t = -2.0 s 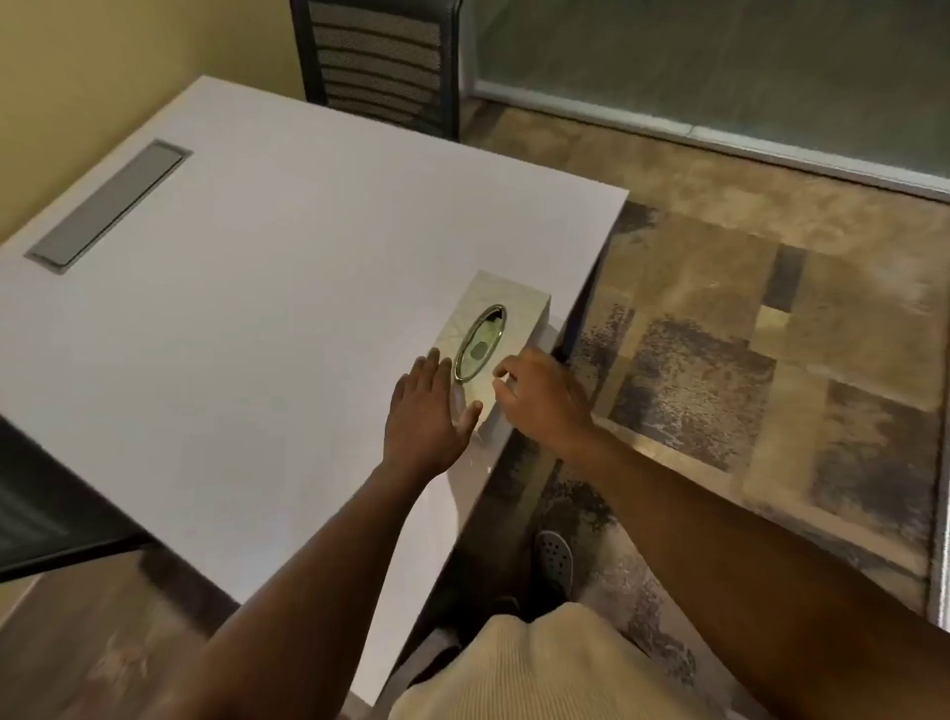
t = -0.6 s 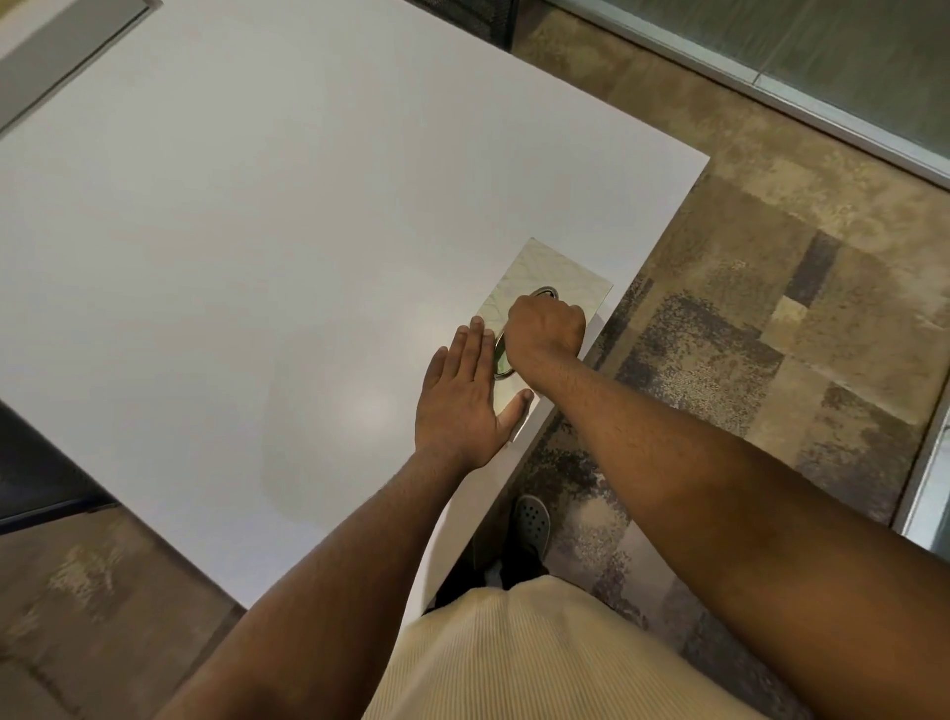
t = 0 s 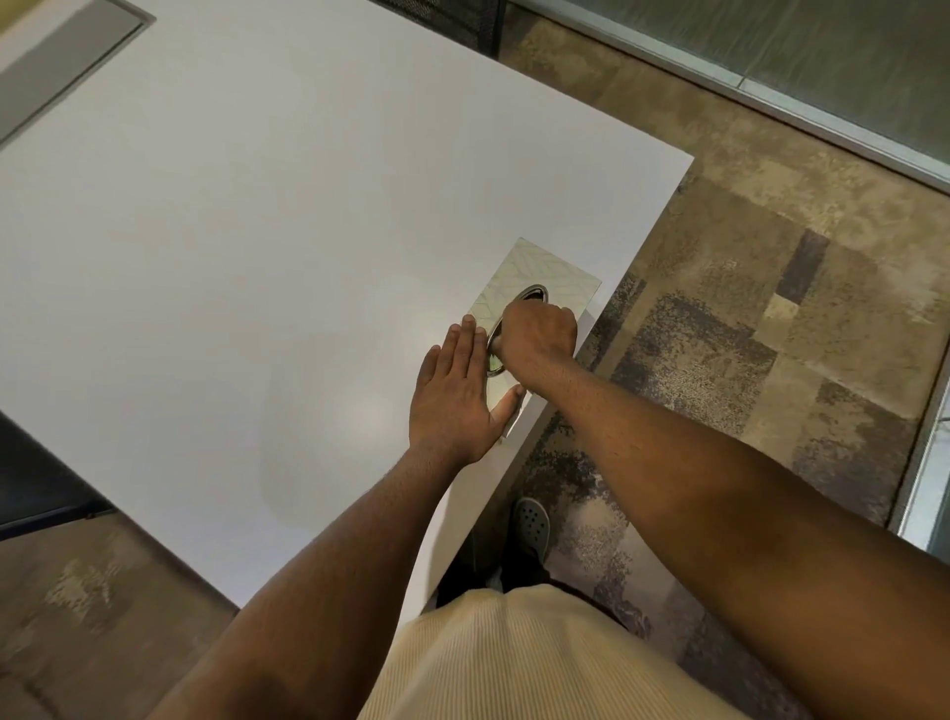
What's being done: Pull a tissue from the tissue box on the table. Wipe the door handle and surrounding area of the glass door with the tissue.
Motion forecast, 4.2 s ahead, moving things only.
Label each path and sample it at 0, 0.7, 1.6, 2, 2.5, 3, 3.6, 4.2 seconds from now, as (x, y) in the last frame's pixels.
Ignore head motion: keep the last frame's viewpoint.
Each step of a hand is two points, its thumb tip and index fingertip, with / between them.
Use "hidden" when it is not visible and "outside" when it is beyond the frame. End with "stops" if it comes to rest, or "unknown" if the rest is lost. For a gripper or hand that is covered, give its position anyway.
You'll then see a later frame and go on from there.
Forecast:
white paper tissue: hidden (522, 319) (543, 317) (554, 298) (588, 363) (631, 485) outside outside
left hand: (518, 381)/(475, 327) (518, 381)/(476, 326) (531, 352)/(504, 310) (535, 292)/(531, 298) (568, 321)/(573, 336) (594, 417)/(600, 433) outside outside
right hand: (503, 330)/(515, 335) (534, 294)/(532, 299) (564, 294)/(583, 290) (580, 290)/(567, 277) (598, 349)/(585, 323) (669, 459)/(665, 466) outside outside

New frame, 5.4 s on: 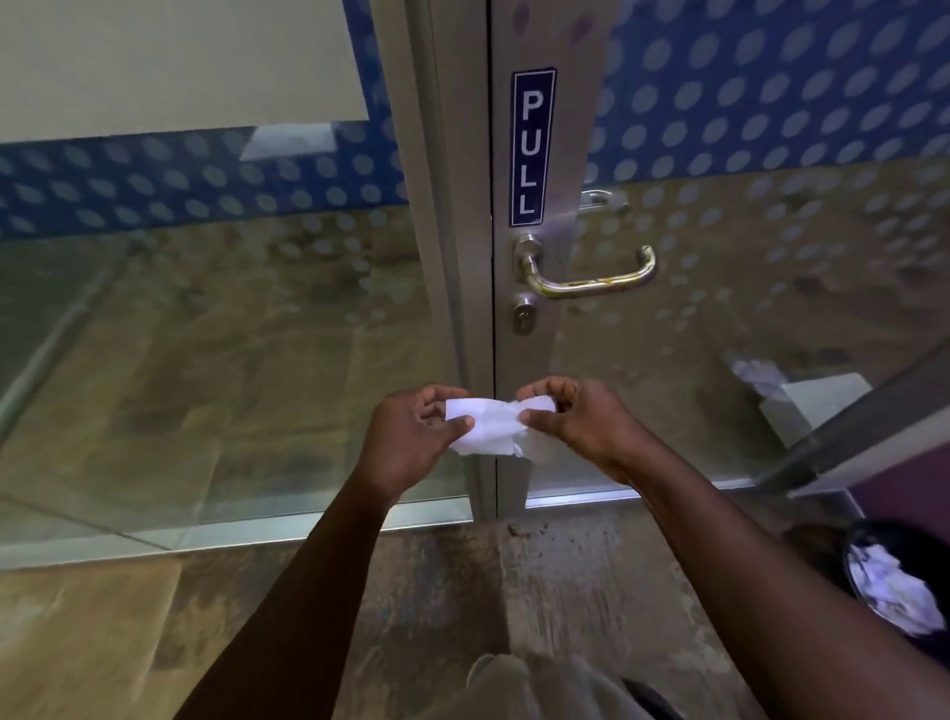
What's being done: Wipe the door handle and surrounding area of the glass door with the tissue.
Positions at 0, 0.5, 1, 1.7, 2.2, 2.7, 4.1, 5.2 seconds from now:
white paper tissue: (496, 425) (517, 385) (556, 346) outside (534, 2) outside (564, 24) (588, 157)
left hand: (470, 422)/(467, 395) (480, 363)/(485, 367) (546, 284)/(549, 291) outside outside outside outside outside
right hand: (523, 416)/(520, 403) (555, 377)/(562, 375) (556, 328)/(551, 322) outside (520, 101)/outside (522, 76)/outside (547, 144)/(548, 26) (600, 209)/(574, 152)

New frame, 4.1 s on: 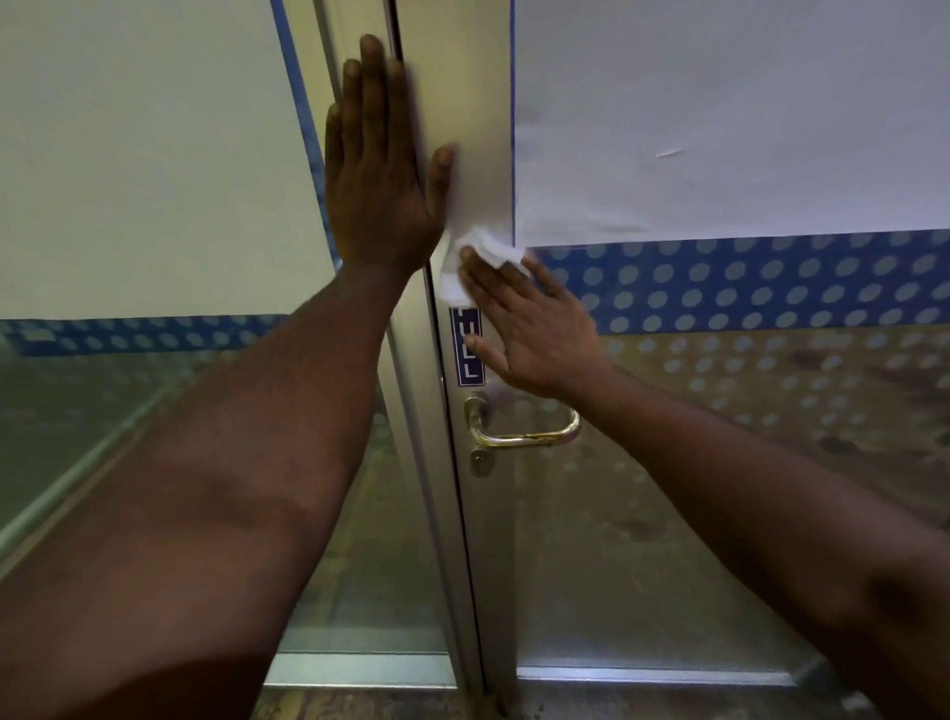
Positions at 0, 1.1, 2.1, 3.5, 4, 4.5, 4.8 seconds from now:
white paper tissue: (478, 264) (509, 342) (460, 296) (487, 374) (503, 382) (495, 390) (496, 395)
right hand: (467, 335)/(470, 264) (515, 381)/(502, 337) (463, 366)/(455, 292) (504, 409)/(480, 368) (520, 422)/(499, 394) (505, 430)/(490, 402) (506, 434)/(498, 411)

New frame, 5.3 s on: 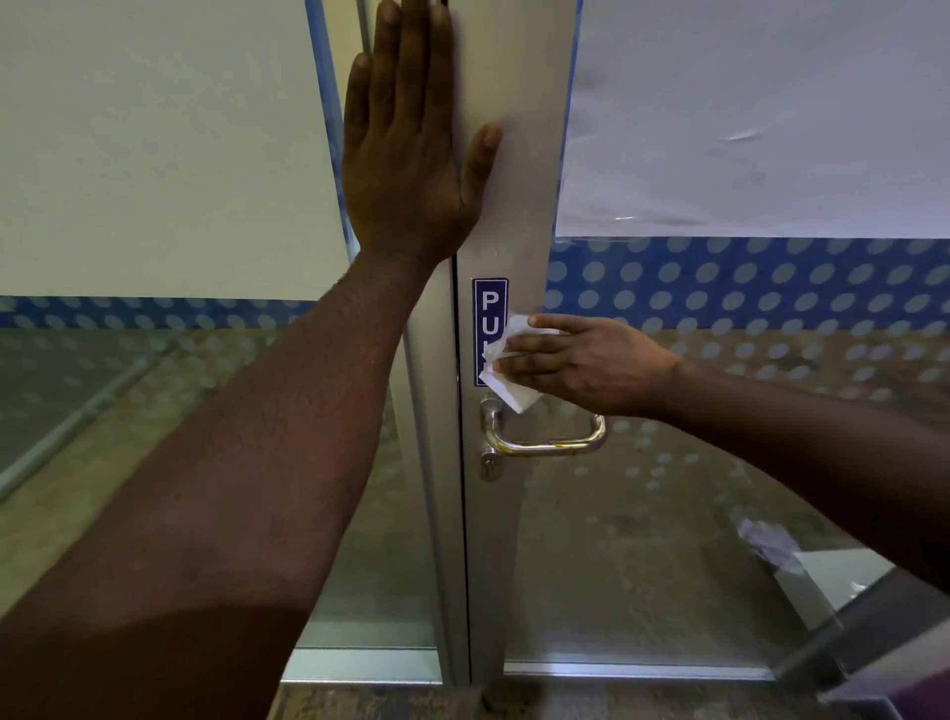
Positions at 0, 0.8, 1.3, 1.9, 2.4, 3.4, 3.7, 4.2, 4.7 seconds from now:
white paper tissue: (514, 368) (469, 404) (499, 399) (478, 428) (500, 431) (544, 435) (555, 438) (483, 421) (486, 437)
right hand: (566, 384)/(503, 369) (506, 417)/(465, 408) (513, 415)/(486, 405) (502, 428)/(495, 413) (489, 417)/(496, 408) (481, 442)/(498, 428) (504, 445)/(509, 403) (490, 459)/(500, 435) (503, 457)/(496, 437)

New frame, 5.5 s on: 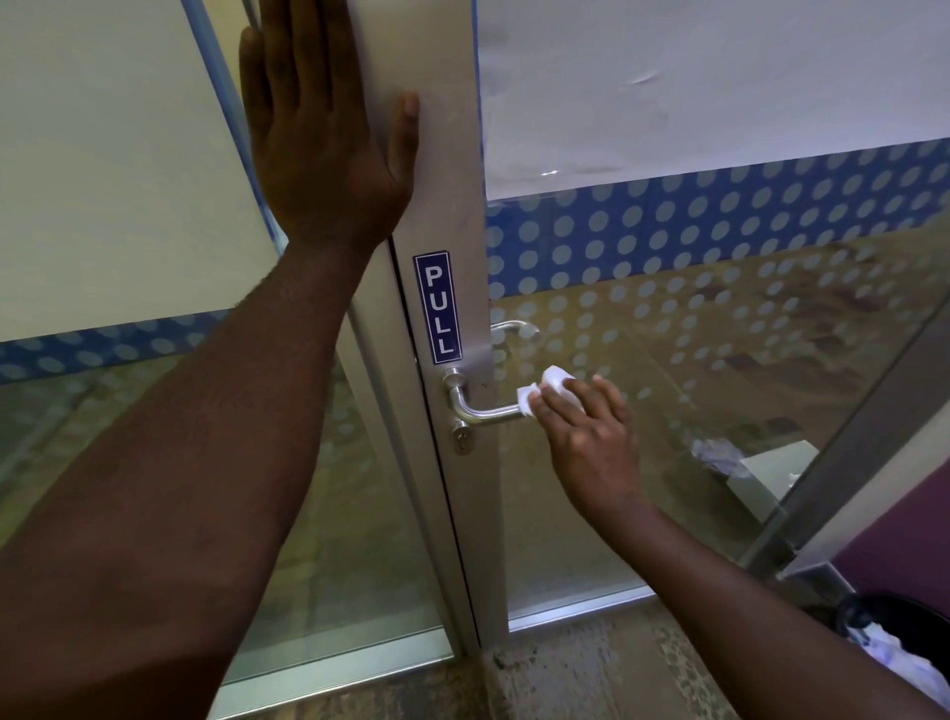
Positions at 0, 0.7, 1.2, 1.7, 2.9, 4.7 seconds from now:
white paper tissue: (546, 390) (506, 402) (539, 380) (549, 390) (483, 432) hidden
left hand: (407, 83)/outside (401, 86)/(301, 6) (403, 86)/(296, 6) (402, 88)/(301, 3) (408, 99)/(331, 32) unknown
right hand: (555, 416)/(537, 393) (524, 422)/(505, 401) (543, 373)/(540, 391) (565, 369)/(544, 376) (492, 446)/(468, 418) unknown

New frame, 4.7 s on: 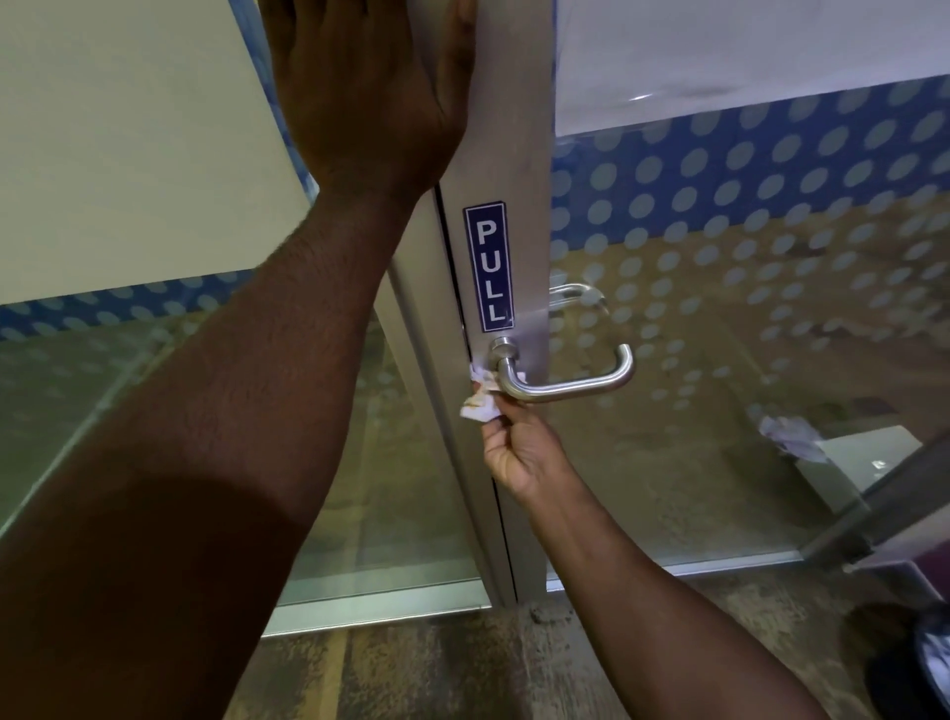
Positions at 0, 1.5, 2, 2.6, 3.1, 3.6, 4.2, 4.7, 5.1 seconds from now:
white paper tissue: hidden (540, 418) (642, 381) (504, 383) (486, 377) (516, 165) (525, 170) (526, 168) (457, 152)

